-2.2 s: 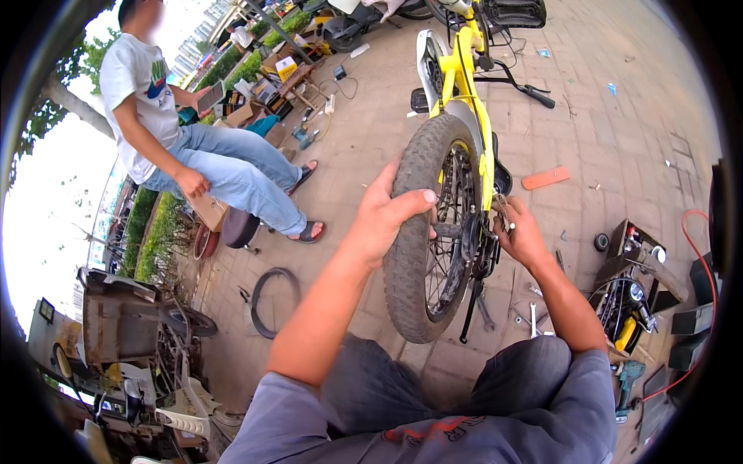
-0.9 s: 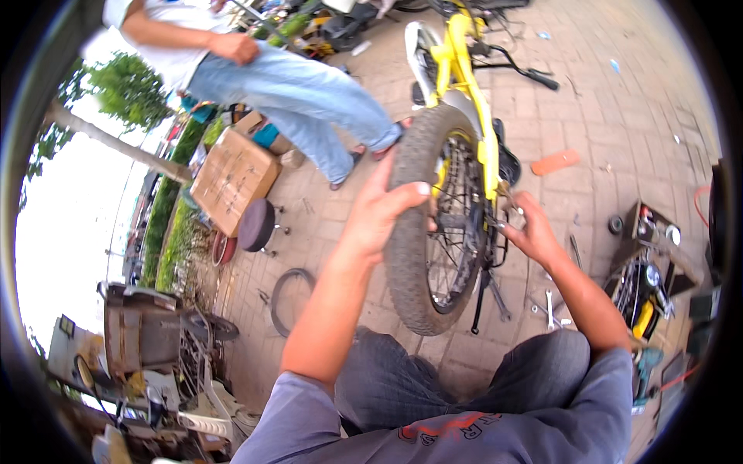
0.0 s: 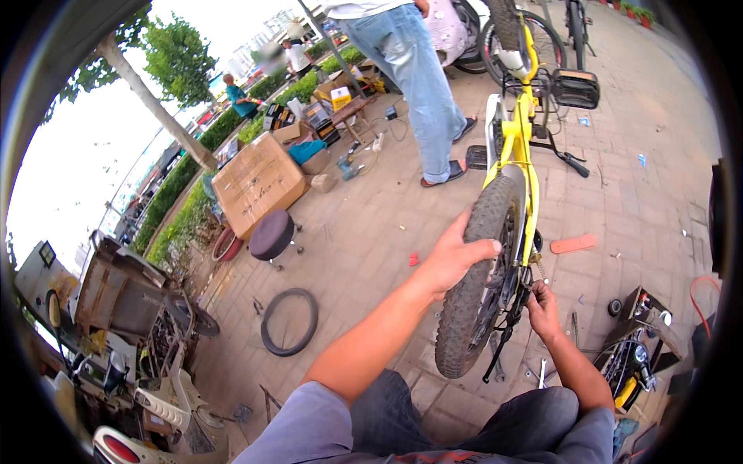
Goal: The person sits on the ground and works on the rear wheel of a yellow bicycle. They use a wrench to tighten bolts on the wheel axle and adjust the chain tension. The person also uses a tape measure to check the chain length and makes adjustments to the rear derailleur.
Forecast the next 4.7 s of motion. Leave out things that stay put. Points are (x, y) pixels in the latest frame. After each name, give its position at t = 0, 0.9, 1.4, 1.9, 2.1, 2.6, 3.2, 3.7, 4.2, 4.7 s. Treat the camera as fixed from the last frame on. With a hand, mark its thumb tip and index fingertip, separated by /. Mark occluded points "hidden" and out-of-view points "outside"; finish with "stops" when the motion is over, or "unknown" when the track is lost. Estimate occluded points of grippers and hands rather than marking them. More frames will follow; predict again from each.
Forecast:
left hand: (494, 245)/(482, 207) (480, 235)/(480, 216) (480, 233)/(480, 212) (478, 236)/(474, 213) (483, 233)/(482, 214) (442, 244)/(447, 244) (462, 267)/(464, 271) (457, 269)/(457, 277) (458, 270)/(458, 279) (463, 266)/(465, 278)
right hand: (525, 292)/(526, 296) (517, 291)/(512, 302) (516, 298)/(509, 308) (507, 298)/(505, 303) (525, 294)/(532, 271) (528, 310)/(533, 276) (514, 263)/(534, 209) (541, 298)/(564, 236) (539, 316)/(559, 253) (523, 327)/(537, 265)

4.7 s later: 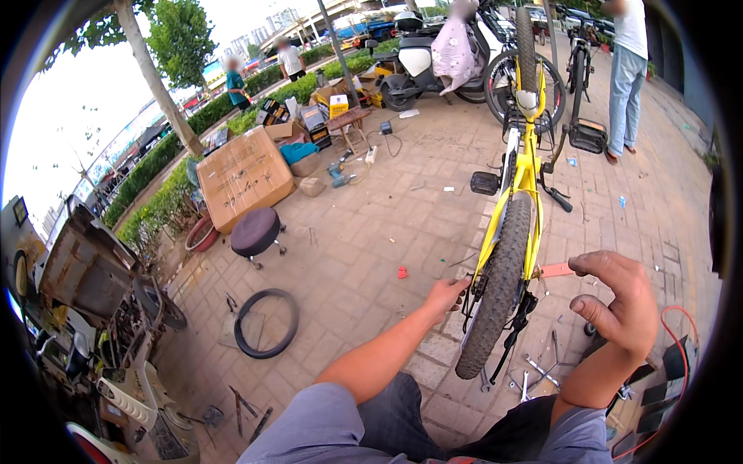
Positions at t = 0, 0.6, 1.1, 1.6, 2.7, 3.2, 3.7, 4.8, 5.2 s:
left hand: (468, 277)/(467, 290) (465, 274)/(463, 287) (464, 274)/(461, 286) (463, 273)/(460, 287) (461, 273)/(460, 285) (464, 273)/(464, 280) (469, 292)/(476, 287) stops

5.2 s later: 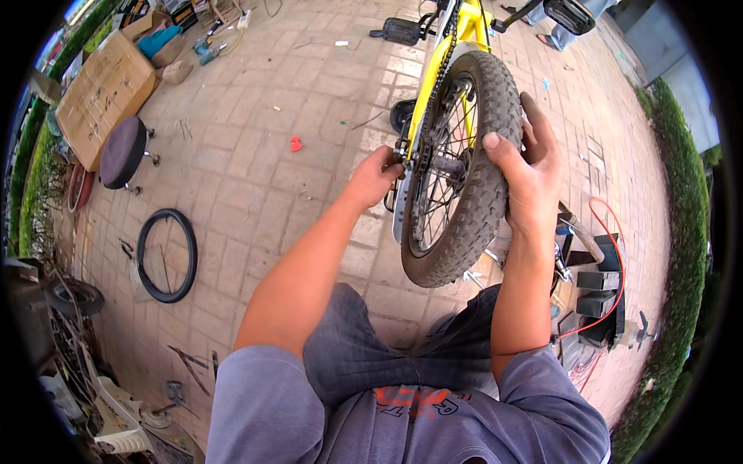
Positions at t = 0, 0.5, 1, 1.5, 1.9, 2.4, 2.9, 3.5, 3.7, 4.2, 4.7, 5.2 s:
left hand: (399, 167)/(398, 161) (392, 160)/(397, 160) (388, 162)/(392, 162) (386, 161)/(389, 161) (385, 162)/(389, 163) (387, 168)/(390, 167) (392, 165)/(388, 157) (412, 170)/(415, 156) (409, 166)/(414, 159) (406, 164)/(412, 160) (407, 164)/(412, 158) (404, 165)/(409, 165)
right hand: (491, 134)/(520, 99) (490, 136)/(517, 98) (492, 134)/(516, 97) (495, 130)/(516, 95) (499, 128)/(517, 92) (506, 113)/(514, 90) (492, 134)/(520, 97) (491, 135)/(523, 99) (489, 139)/(523, 101) (489, 144)/(524, 105) (489, 142)/(523, 103) (491, 136)/(525, 100)

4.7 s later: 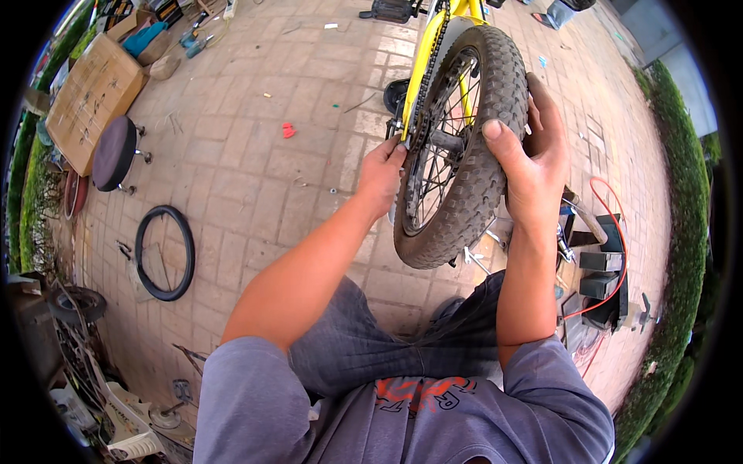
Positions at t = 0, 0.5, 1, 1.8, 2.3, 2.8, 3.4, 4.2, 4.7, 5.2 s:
right hand: (492, 120)/(525, 79) (494, 113)/(527, 76) (493, 111)/(526, 73) (494, 108)/(524, 74) (473, 136)/(486, 98) (478, 139)/(489, 101) outside outside (534, 168)/(518, 132) (435, 264)/(461, 209)

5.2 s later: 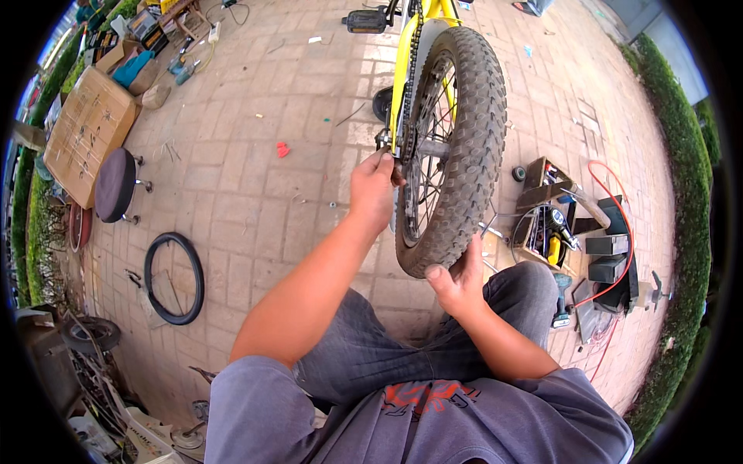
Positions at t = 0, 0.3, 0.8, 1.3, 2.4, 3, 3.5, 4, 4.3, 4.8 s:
bicycle rear wheel with knobby tire: (449, 152) (447, 150) (437, 149) (419, 135) stops
left hand: (386, 153)/(400, 156) (391, 157)/(401, 152) (387, 160)/(392, 150) (351, 158)/(363, 153) (348, 158)/(347, 152) (364, 153)/(358, 154) (368, 158)/(358, 150) (359, 158)/(356, 154) (367, 159)/(365, 150) (386, 170)/(372, 148)
right hand: (432, 271)/(455, 213) (436, 263)/(481, 198) (395, 267)/(474, 209) (453, 236)/(493, 191) (432, 216)/(429, 201) (437, 172)/(424, 149) (437, 145)/(441, 125) (439, 147)/(435, 119) (444, 157)/(441, 138) (443, 174)/(437, 145)

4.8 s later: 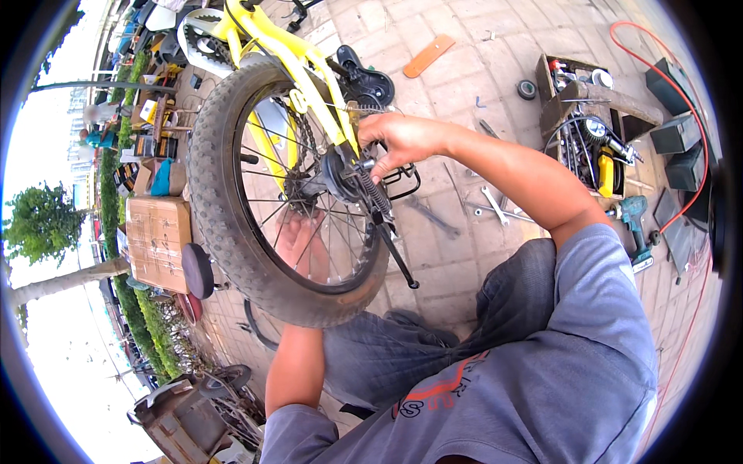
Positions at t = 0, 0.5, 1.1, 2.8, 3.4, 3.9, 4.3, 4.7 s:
left hand: (309, 218)/(295, 201) (311, 213)/(294, 198) (308, 213)/(293, 200) (289, 221)/(285, 208) (217, 281)/(231, 238) (291, 268)/(239, 217) (276, 274)/(233, 221) (276, 275)/(235, 221)
right hand: (376, 182)/(359, 151) (372, 177)/(371, 155) (380, 161)/(366, 148) (366, 154)/(356, 143) (377, 163)/(363, 145) stops

